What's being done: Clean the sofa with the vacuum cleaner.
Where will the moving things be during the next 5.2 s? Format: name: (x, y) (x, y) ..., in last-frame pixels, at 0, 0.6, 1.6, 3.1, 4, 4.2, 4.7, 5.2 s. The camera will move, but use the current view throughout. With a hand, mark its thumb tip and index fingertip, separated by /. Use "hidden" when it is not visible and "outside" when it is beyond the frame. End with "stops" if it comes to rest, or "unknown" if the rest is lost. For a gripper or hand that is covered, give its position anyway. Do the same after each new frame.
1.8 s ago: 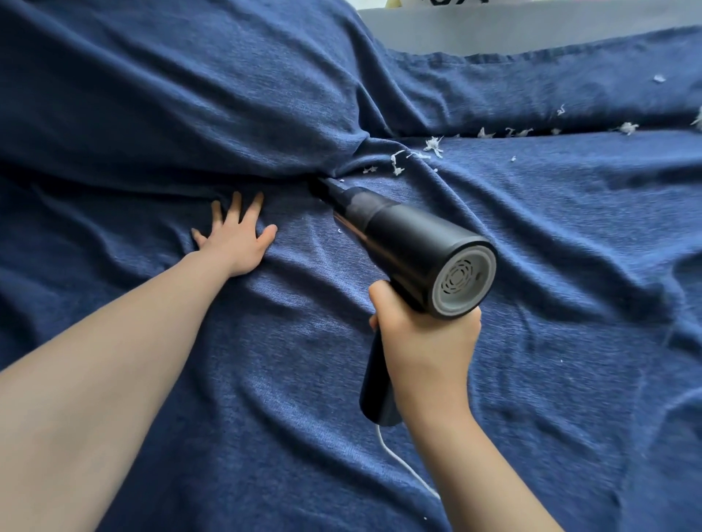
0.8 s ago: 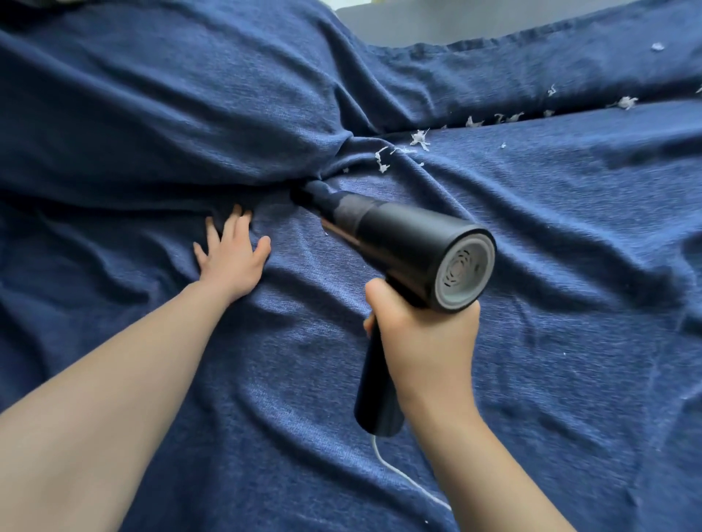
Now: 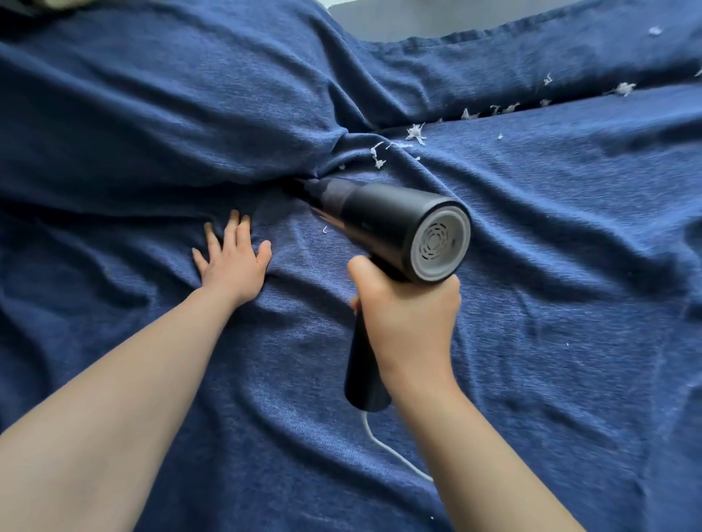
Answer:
black handheld vacuum cleaner: (389, 223) (536, 252) (491, 169) (656, 137) (641, 115) (654, 111) (636, 124) (659, 100)
left hand: (264, 241)/(243, 217) (315, 240)/(288, 207) (367, 218)/(335, 180) (391, 202)/(377, 152) (410, 197)/(389, 165) (409, 198)/(390, 166) (413, 193)/(391, 166) (452, 148)/(428, 128)
right hand: (355, 261)/(369, 267) (502, 308)/(503, 315) (464, 202)/(466, 220) (600, 191)/(601, 195) (600, 148)/(593, 169) (610, 148)/(608, 169) (599, 163)/(612, 174) (619, 139)/(617, 156)

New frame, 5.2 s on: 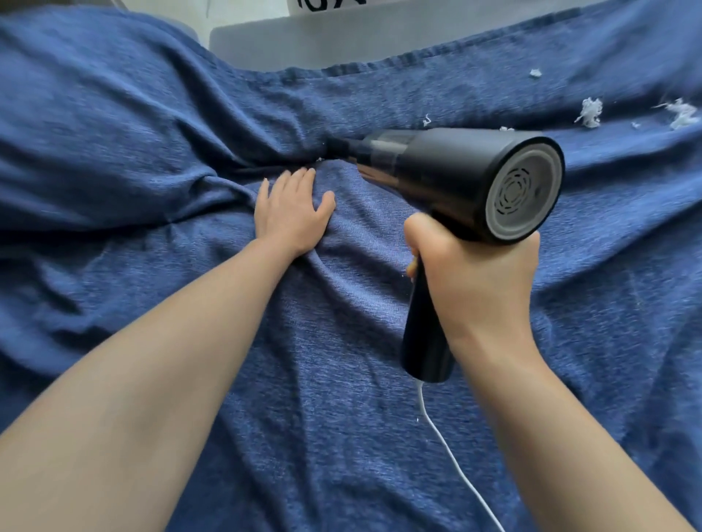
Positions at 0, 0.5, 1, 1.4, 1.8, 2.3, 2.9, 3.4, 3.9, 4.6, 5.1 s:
black handheld vacuum cleaner: (454, 178) (440, 186) (412, 62) (404, 40) (394, 50) outside (455, 24) outside outside (512, 15) (511, 5)
left hand: (326, 191)/(307, 167) (315, 207)/(307, 191) (315, 204)/(307, 187) (317, 205)/(307, 187) (317, 204)/(311, 185) (323, 196)/(311, 180) (334, 201)/(313, 193) (338, 201)/(327, 174) (363, 183)/(342, 168) (392, 199)/(367, 173) (391, 200)/(368, 174)
right hand: (411, 221)/(430, 231) (398, 226)/(415, 236) (415, 134)/(420, 133) (423, 108)/(437, 103) (405, 83)/(404, 78) (480, 55)/(468, 41) (469, 53)/(480, 50) (518, 18)/(518, 17) (599, 33)/(612, 17) (519, 66)/(547, 45) (529, 53)/(538, 36)

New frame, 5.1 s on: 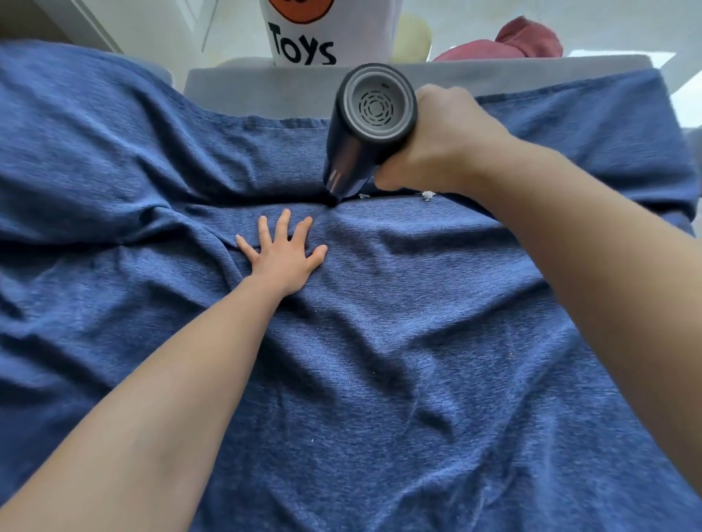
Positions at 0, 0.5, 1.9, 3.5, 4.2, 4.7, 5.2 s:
black handheld vacuum cleaner: (362, 137) (391, 121) (404, 150) (575, 114) (543, 115) hidden hidden
left hand: (323, 243)/(309, 217) (325, 243)/(310, 216) (325, 244)/(310, 217) (421, 251)/(400, 219) (417, 253)/(397, 216) unknown
right hand: (372, 173)/(390, 157) (406, 161)/(413, 136) (414, 183)/(429, 159) (575, 157)/(572, 124) (559, 154)/(555, 127) unknown

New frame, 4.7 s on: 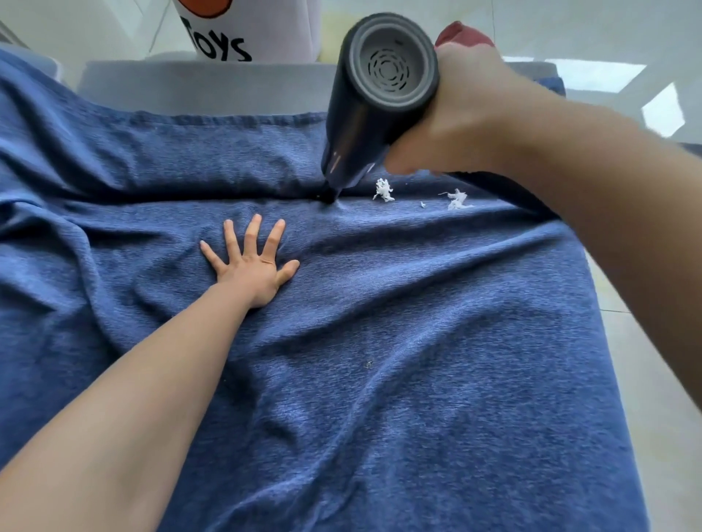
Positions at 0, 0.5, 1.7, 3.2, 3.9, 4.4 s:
black handheld vacuum cleaner: hidden hidden (355, 135) (458, 73) (551, 91) (584, 103)

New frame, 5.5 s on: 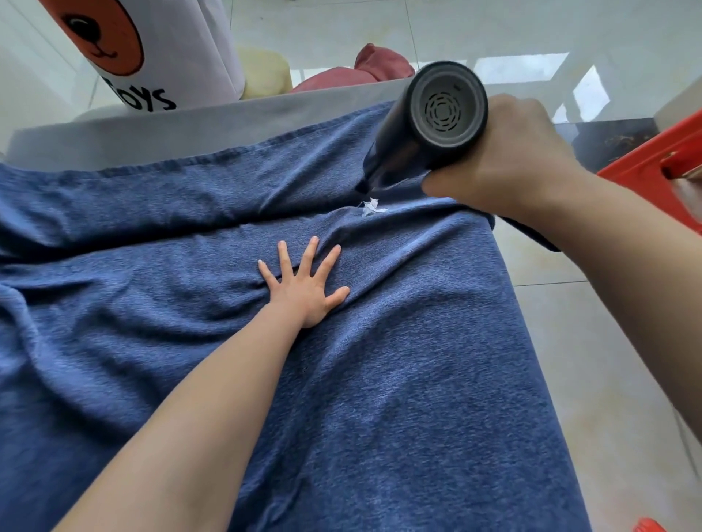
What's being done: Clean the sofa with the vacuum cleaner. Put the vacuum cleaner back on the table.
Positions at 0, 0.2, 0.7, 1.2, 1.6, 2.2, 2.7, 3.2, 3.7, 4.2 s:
black handheld vacuum cleaner: (422, 134) (442, 123) (445, 129) (450, 164) (534, 206) hidden hidden hidden hidden hidden
left hand: (349, 286)/(337, 244) (349, 287)/(336, 245) (349, 287)/(336, 245) (348, 286)/(336, 247) (323, 350)/(311, 277) unknown
right hand: (421, 170)/(444, 153) (449, 164)/(475, 146) (448, 175)/(476, 156) (455, 187)/(482, 169) (515, 272)/(548, 269) unknown

